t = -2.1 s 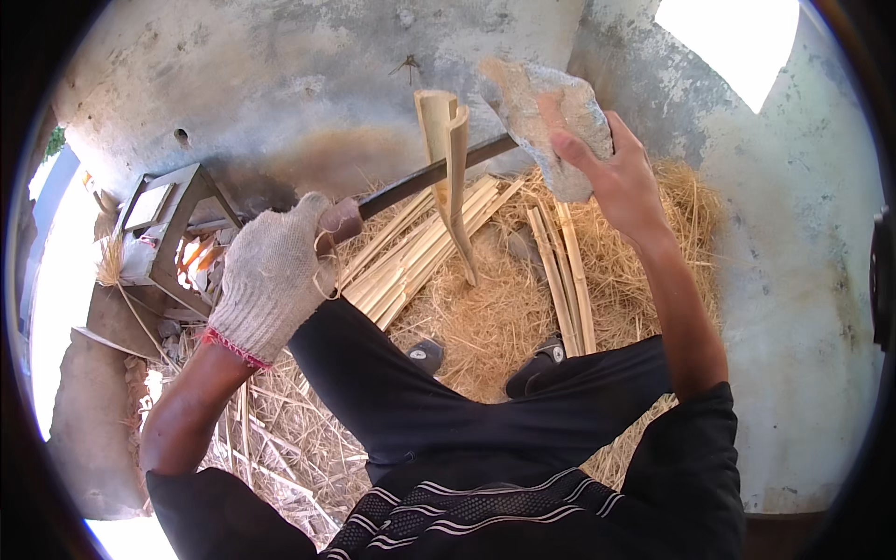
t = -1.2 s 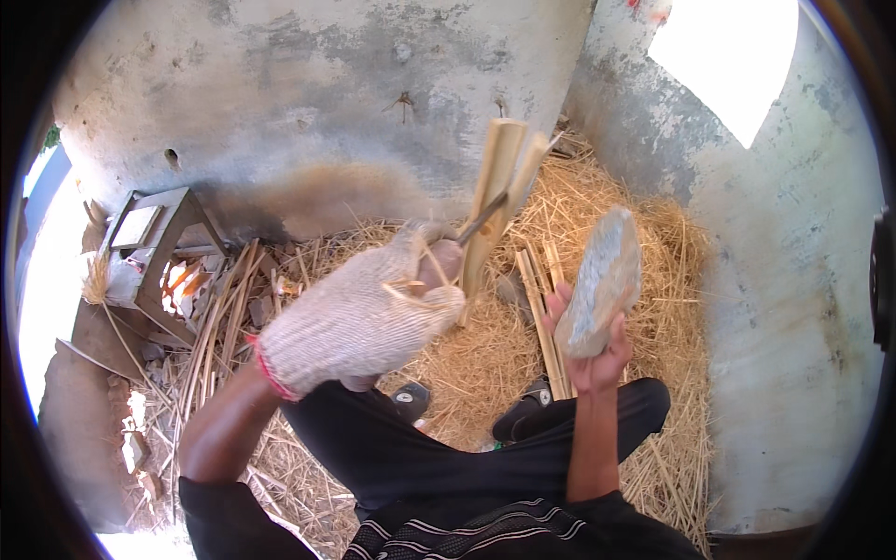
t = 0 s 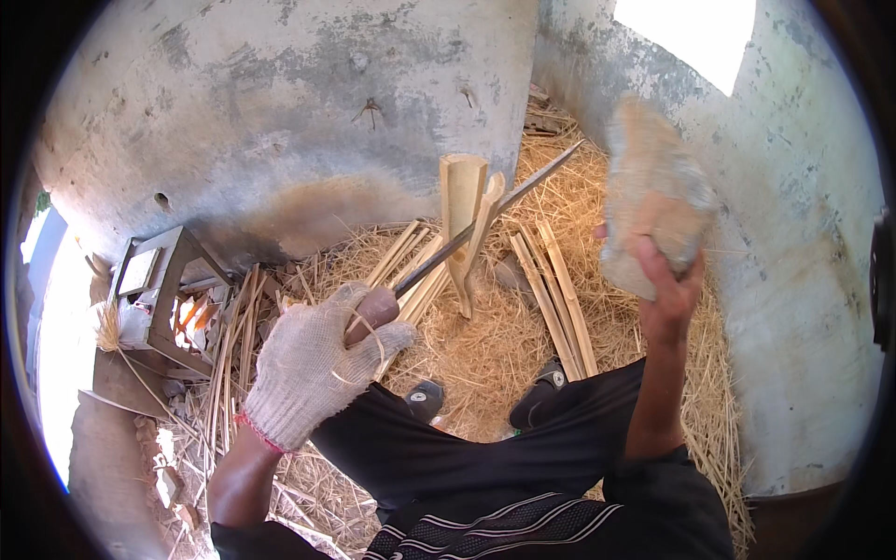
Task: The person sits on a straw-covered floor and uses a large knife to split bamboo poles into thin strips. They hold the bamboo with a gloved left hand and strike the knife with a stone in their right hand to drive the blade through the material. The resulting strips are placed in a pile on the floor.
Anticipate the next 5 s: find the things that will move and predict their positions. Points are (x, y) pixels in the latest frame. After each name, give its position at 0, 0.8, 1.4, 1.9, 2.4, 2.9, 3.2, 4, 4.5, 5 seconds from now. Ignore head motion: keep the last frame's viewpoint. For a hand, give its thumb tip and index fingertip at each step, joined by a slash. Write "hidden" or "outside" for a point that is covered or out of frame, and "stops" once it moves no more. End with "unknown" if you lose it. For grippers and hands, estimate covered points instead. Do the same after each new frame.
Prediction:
large knife: (451, 248) (401, 251) (434, 227) (442, 239) (418, 251) (430, 250) (454, 241) (459, 264) (442, 279) (463, 270)
flat grey stone: (655, 199) (690, 136) (657, 126) (634, 119) (582, 169) (521, 198) (691, 113) (540, 235) (503, 254) (561, 204)
wide split bamboo piece: (461, 231) (417, 230) (448, 205) (454, 212) (426, 216) (433, 212) (464, 203) (476, 189) (453, 184) (508, 164)
left hand: (399, 330)/(365, 312) (361, 315)/(320, 319) (410, 292)/(382, 286) (420, 295)/(387, 287) (396, 299)/(362, 297) (384, 297)/(384, 291) (415, 293)/(401, 291) (430, 286)/(419, 297) (426, 296)/(421, 300) (455, 284)/(448, 294)
right hand: (640, 244)/(645, 196) (732, 173)/(699, 113) unknown

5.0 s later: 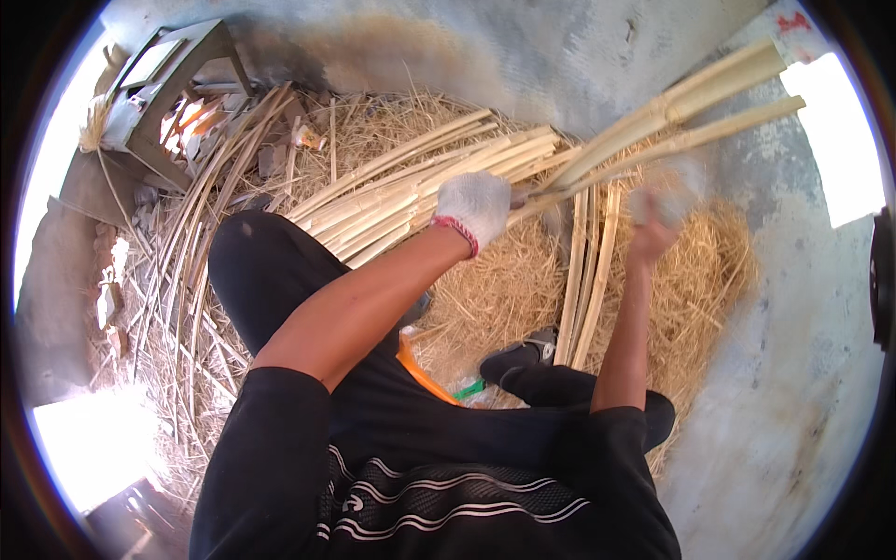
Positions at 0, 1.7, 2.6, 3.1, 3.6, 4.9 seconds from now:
large knife: (529, 196) (514, 184) (493, 201) (495, 206) (484, 228) (483, 237)
flat grey stone: (666, 193) (589, 179) (650, 163) (581, 230) (551, 199) (501, 314)
wide split bamboo piece: (647, 119) (562, 120) (608, 69) (619, 79) (671, 185) (603, 116)
left hand: (513, 207)/(497, 212) (494, 190)/(470, 201) (480, 212)/(470, 221) (483, 215)/(478, 218) (469, 229)/(456, 233) (661, 34)/(645, 70)
right hand: (655, 194)/(660, 197) (604, 193)/(613, 196) (638, 176)/(636, 176) (582, 230)/(576, 233) (551, 210)/(547, 220) (735, 194)/(710, 234)

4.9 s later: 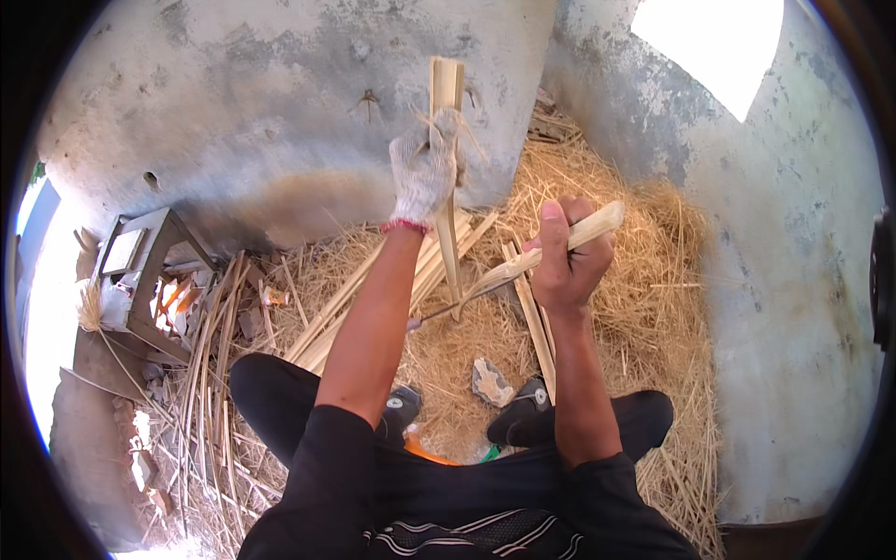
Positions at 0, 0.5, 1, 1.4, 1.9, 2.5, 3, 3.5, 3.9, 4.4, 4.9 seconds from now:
wide split bamboo piece: (445, 203) (330, 242) (251, 239) (219, 251) (211, 277) (227, 276) (245, 260) (353, 267) (372, 290) (380, 295) (393, 291)
narrow bamboo strip: (532, 258) (624, 374) (596, 325) (407, 304) (359, 315) (356, 314) (354, 314) hidden hidden hidden hidden
left hand: (453, 113)/(462, 146) (224, 147)/(246, 161) (86, 200)/(108, 191) (81, 312)/(100, 281) (91, 294)/(99, 294) (83, 300)/(91, 290) (102, 286)/(110, 278) (233, 334)/(241, 331) (309, 389)/(315, 395) (331, 385)/(320, 385) (338, 369)/(328, 351)
right hand: (541, 203)/(547, 243) (773, 412)/(750, 407) (795, 315)/(768, 307) (550, 216)/(522, 224) (398, 256)/(400, 262) (409, 245)/(414, 239) (382, 264)/(387, 268) (428, 257)/(426, 262) (409, 293)/(415, 290) (470, 365)/(471, 364) (548, 370)/(560, 362)

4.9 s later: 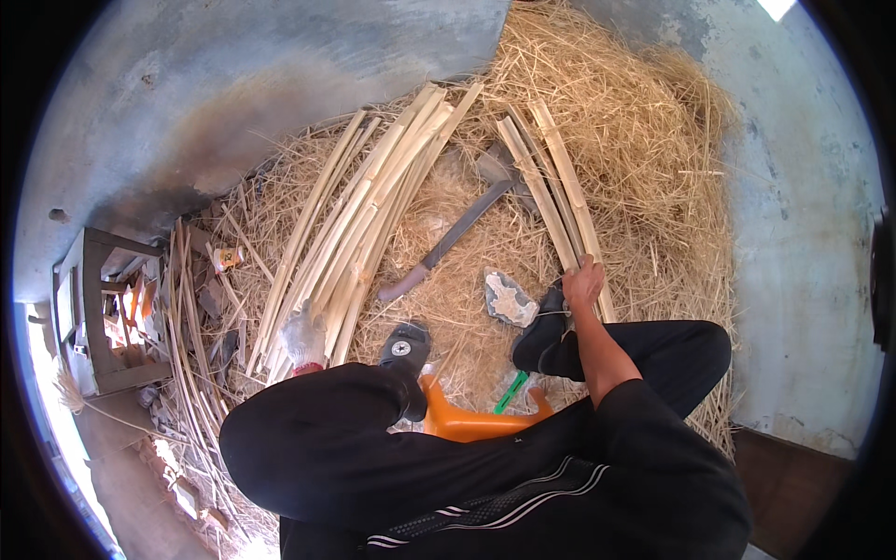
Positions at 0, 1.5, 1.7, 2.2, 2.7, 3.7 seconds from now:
large knife: (448, 242) (448, 242) (448, 242) (448, 242) (449, 240) (669, 178)
long bamboo slat: (549, 213) (405, 85) (260, 159) (272, 158) (176, 160) (435, 108)
right hand: (570, 272)/(583, 262) (422, 194)/(438, 167) (458, 235)/(491, 202) (499, 289)/(530, 261) (402, 276)/(415, 281) (611, 265)/(609, 262)

